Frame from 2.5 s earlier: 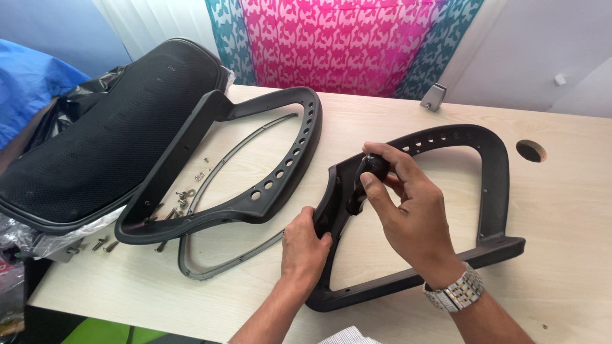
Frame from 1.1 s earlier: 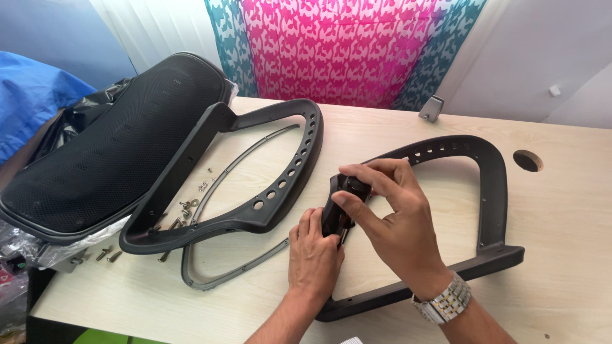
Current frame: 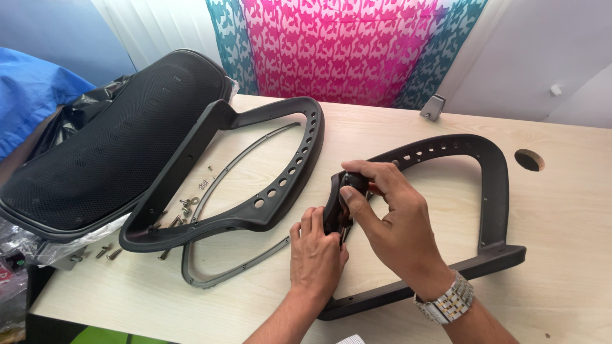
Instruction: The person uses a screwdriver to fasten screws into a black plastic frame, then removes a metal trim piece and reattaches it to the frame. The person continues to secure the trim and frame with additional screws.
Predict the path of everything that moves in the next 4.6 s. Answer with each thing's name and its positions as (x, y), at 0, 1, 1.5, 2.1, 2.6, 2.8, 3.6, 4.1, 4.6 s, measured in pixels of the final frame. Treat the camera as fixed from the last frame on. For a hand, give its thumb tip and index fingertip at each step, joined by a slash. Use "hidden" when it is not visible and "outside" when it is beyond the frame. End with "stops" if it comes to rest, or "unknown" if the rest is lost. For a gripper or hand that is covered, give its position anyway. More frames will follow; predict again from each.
black-handled screwdriver: (350, 194) (336, 203) (348, 195) (377, 199) (437, 213) (425, 215) (417, 233) (428, 233) (428, 233)
black plastic armrest frame with holes: (340, 187) (357, 200) (349, 193) (354, 190) (358, 194) (359, 193) (358, 192) (361, 195) (356, 199)
left hand: (342, 248)/(333, 245) (343, 247)/(333, 241) (342, 247)/(335, 245) (342, 245)/(335, 246) (338, 246)/(336, 252) (334, 247)/(336, 248) (338, 255)/(334, 251) (364, 232)/(354, 234) (336, 230)/(336, 226)
right hand: (344, 192)/(345, 165) (326, 212)/(326, 180) (341, 203)/(341, 168) (382, 197)/(386, 164) (470, 179)/(473, 173) (454, 188)/(456, 187) (439, 204)/(453, 214) (382, 214)/(374, 215) (351, 224)/(338, 226)

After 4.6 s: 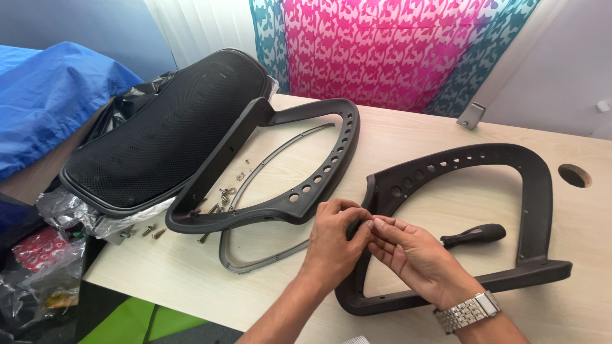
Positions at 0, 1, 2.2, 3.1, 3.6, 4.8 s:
black plastic armrest frame with holes: (388, 197) (383, 192) (383, 192) (383, 192) (386, 193) (433, 228)
left hand: (370, 224)/(369, 220) (244, 164)/(243, 163) (241, 170)/(241, 167) (291, 156)/(292, 155) (384, 204)/(365, 199) (424, 223)/(429, 240)
right hand: (383, 220)/(370, 221) (351, 227)/(349, 233) (348, 225)/(347, 232) (356, 228)/(354, 233) (435, 236)/(448, 226) (438, 232)/(444, 230)

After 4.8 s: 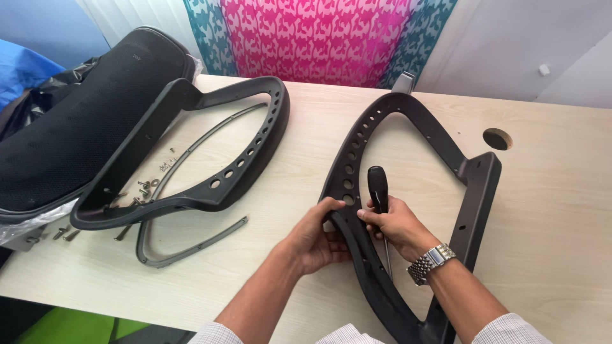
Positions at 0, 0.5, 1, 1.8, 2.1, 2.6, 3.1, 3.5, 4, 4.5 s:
black-handled screwdriver: (381, 208) (388, 210) (360, 155) (328, 165) (317, 168) (325, 161) (325, 167) (328, 169) (335, 164) (343, 167)
black plastic armrest frame with holes: (348, 208) (344, 221) (317, 208) (313, 206) stops
left hand: (338, 204)/(351, 220) (343, 198)/(346, 205) (317, 199)/(316, 200) (313, 205)/(311, 197) (311, 206)/(310, 198) (312, 203)/(310, 197) stops
right hand: (360, 211)/(366, 209) (359, 211)/(365, 213) (355, 152)/(382, 113) (338, 152)/(365, 123) (341, 148)/(351, 119) (356, 130)/(359, 108) (344, 138)/(354, 130) (338, 151)/(366, 146) (347, 139)/(374, 134) (357, 137)/(392, 134)

